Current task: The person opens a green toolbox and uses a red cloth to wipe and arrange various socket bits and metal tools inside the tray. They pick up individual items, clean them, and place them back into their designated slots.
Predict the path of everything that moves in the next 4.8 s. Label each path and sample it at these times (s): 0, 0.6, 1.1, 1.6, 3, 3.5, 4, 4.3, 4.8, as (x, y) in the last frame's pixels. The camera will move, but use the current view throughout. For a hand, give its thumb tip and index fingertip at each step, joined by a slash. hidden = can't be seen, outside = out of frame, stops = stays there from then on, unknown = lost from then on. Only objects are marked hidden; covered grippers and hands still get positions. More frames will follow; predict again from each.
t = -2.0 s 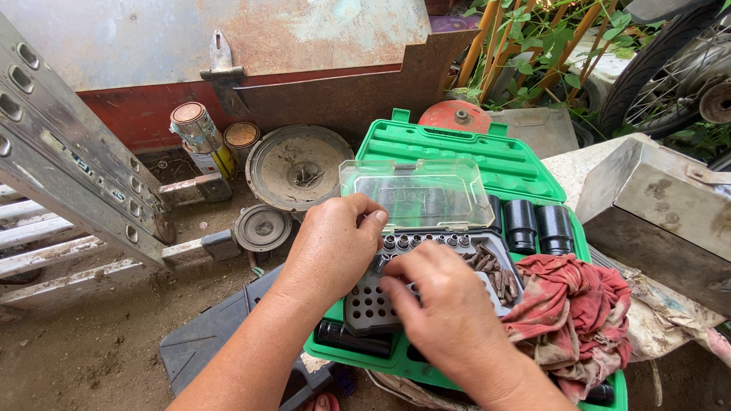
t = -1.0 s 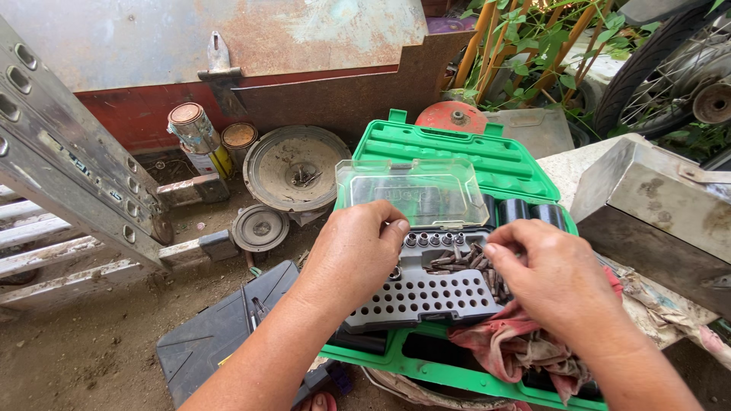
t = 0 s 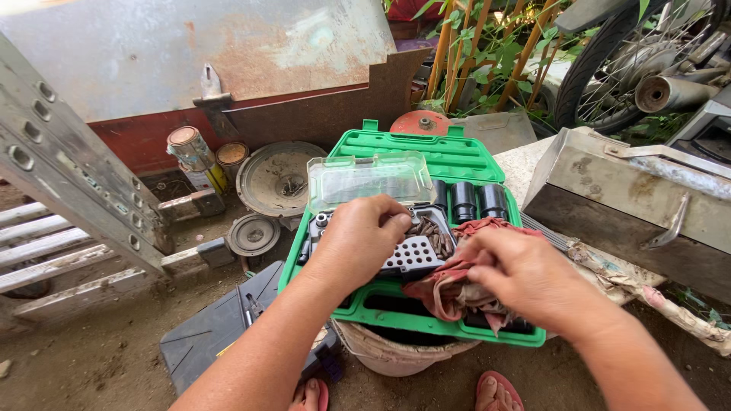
red stained cloth: (468, 280) (531, 253) (411, 298) (399, 263) (406, 257) (506, 230) (447, 255) (431, 249) (429, 247)
grey socket and bit case with clear lid: (375, 215) (375, 215) (371, 222) (376, 230) (365, 218) (368, 218) (374, 224) (378, 224) (372, 220)
left hand: (409, 219)/(406, 213) (318, 209)/(320, 209) (309, 229)/(307, 222) (314, 236)/(308, 235) (316, 235)/(297, 223) (319, 249)/(314, 243) (314, 234)/(308, 224) stops
right hand: (475, 268)/(471, 255) (579, 174)/(592, 174) (395, 228)/(391, 220) (309, 266)/(312, 255) (383, 277)/(373, 265) (560, 169)/(539, 161) (453, 217)/(446, 203) (373, 270)/(365, 262) (359, 259)/(360, 253)

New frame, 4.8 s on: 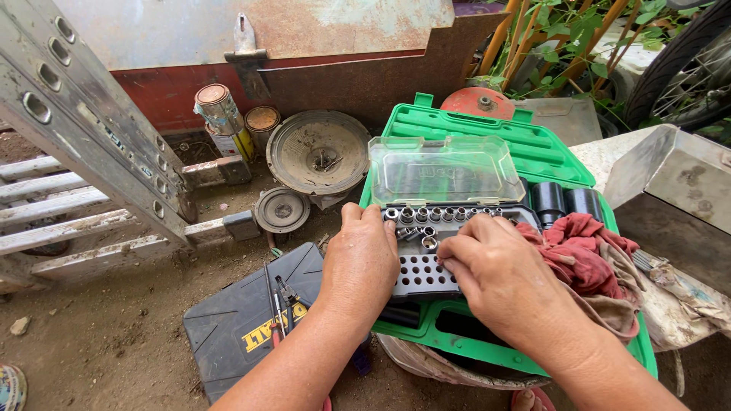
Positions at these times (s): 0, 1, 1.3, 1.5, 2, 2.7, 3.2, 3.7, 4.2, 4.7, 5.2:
red stained cloth: (580, 272) (571, 287) (562, 292) (556, 290) (591, 270) (626, 298) (626, 270) (618, 268) (608, 272) (588, 283) (641, 265)
left hand: (390, 223)/(376, 217) (397, 224)/(381, 213) (401, 227)/(384, 216) (397, 224)/(385, 212) (396, 224)/(384, 210) (391, 222)/(378, 212) (390, 219)/(377, 210) (390, 219)/(379, 210) (394, 222)/(383, 213) (390, 220)/(380, 212) (516, 264)/(521, 250)
right hand: (446, 261)/(447, 255) (430, 257)/(432, 254) (406, 278)/(400, 268) (423, 299)/(397, 292) (501, 301)/(467, 295) (655, 235)/(652, 232) (522, 260)/(515, 255) (504, 268)/(504, 262) (489, 250)/(486, 243) (445, 287)/(441, 282) outside/(723, 188)

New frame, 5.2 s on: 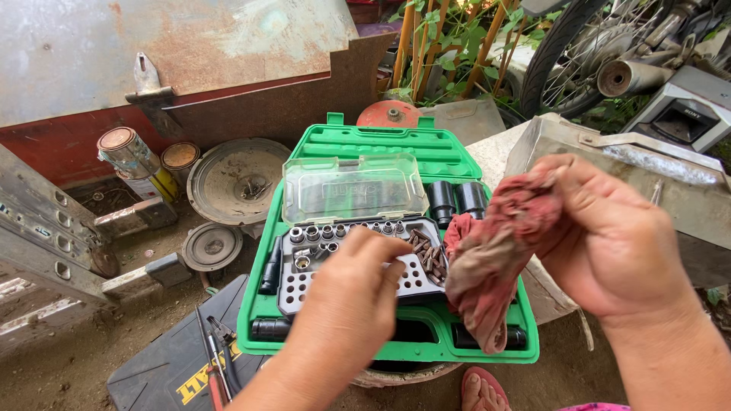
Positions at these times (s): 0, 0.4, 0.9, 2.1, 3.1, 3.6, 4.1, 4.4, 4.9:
red stained cloth: (497, 251) (462, 283) (466, 273) (488, 270) (440, 270) (428, 273) (429, 272) (434, 268) (440, 263)
small rusty screwdriver bit: hidden hidden hidden hidden (322, 249) (305, 258) (299, 262) (307, 256) (317, 252)
left hand: (399, 269)/(404, 255) (431, 283)/(455, 248) (428, 235)/(450, 227) (493, 276)/(467, 262) (313, 248)/(315, 257) (298, 265)/(300, 264) (291, 286)/(285, 272) (295, 270)/(295, 270) (296, 260)/(301, 259)
right hand: (570, 171)/(539, 178) (523, 213)/(495, 217) (505, 256)/(506, 245) (532, 210)/(521, 214) (328, 258)/(327, 240) (313, 271)/(316, 264) (308, 268)/(316, 261) (320, 261)/(323, 260) (329, 249)/(333, 255)

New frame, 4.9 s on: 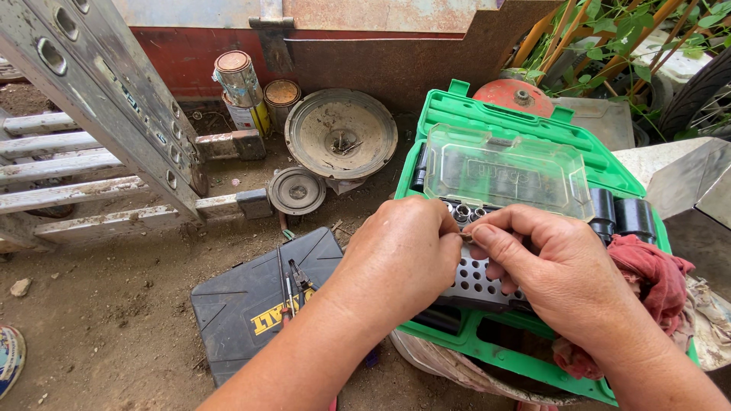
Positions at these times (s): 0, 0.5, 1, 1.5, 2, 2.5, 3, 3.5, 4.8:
red stained cloth: (642, 291) (639, 295) (622, 300) (628, 293) (627, 294) (626, 293) (616, 300) (622, 301) (631, 305)
left hand: (451, 238)/(449, 237) (441, 239)/(435, 238) (415, 245)/(417, 241) (415, 255)/(419, 243) (415, 259)/(420, 244) (424, 261)/(418, 248) (419, 253)/(419, 244) (421, 243)/(418, 240) (421, 244)/(430, 223)
right hand: (479, 235)/(473, 241) (464, 242)/(462, 231) (445, 263)/(449, 254) (451, 271)/(443, 257) (448, 269)/(443, 258) (455, 267)/(444, 260) (438, 260)/(433, 237) (440, 258)/(430, 228) (461, 242)/(477, 224)

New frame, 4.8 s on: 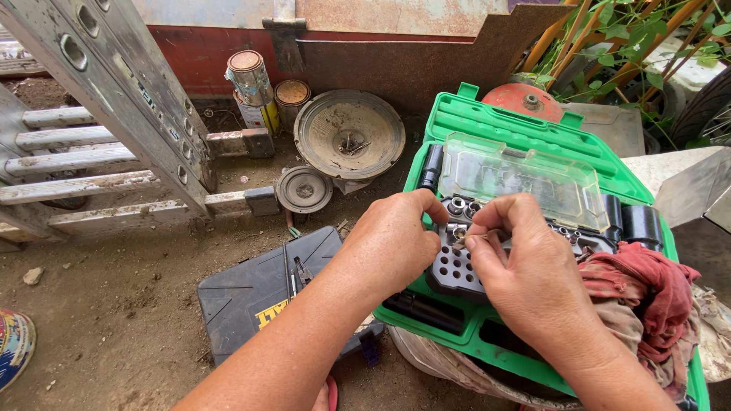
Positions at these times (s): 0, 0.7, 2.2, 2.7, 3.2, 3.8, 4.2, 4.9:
small rusty screwdriver bit: (479, 234) (459, 246) (452, 249) (451, 261) (451, 272) hidden hidden hidden
left hand: (430, 241)/(440, 221) (438, 258)/(441, 248) (445, 258)/(439, 244) (438, 257)/(440, 244) (426, 254)/(437, 243) (431, 256)/(442, 240) (434, 262)/(438, 244) (436, 254)/(443, 245)
right hand: (471, 240)/(487, 223) (458, 250)/(471, 225) (450, 260)/(458, 242) (453, 269)/(461, 257) (458, 267)/(467, 252) (464, 285)/(458, 273) (467, 281)/(452, 271) (456, 285)/(453, 274)

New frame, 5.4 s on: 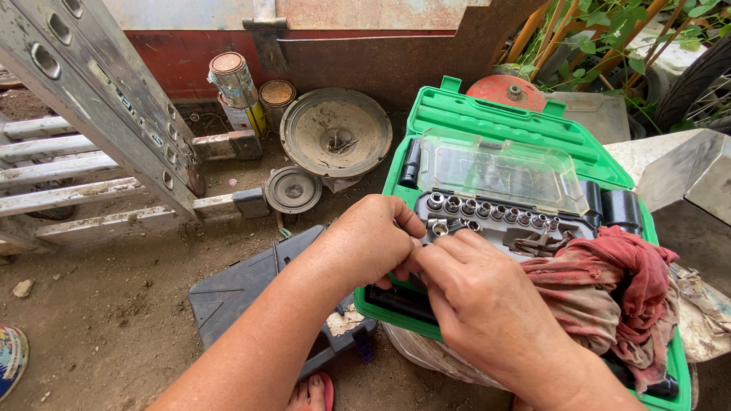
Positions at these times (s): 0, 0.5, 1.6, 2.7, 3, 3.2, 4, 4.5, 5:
red stained cloth: (605, 297) (606, 294) (619, 292) (579, 309) (580, 308) (577, 308) (623, 281) stops
small rusty screwdriver bit: hidden hidden (486, 237) (498, 212) (484, 225) (479, 225) (452, 247) hidden hidden
left hand: (419, 252)/(419, 241) (417, 254)/(418, 237) (469, 242)/(451, 225) (495, 216)/(482, 215) (490, 196)/(461, 219) (488, 194)/(466, 222) (449, 191)/(426, 217) (447, 202)/(424, 221) (444, 214)/(423, 228)
right hand: (428, 280)/(423, 269) (427, 271)/(425, 260) (497, 233)/(497, 223) (515, 219)/(499, 231) (504, 224)/(490, 216) (498, 221)/(486, 211) (463, 247)/(467, 242) (462, 255)/(456, 244) (457, 245)/(461, 242)

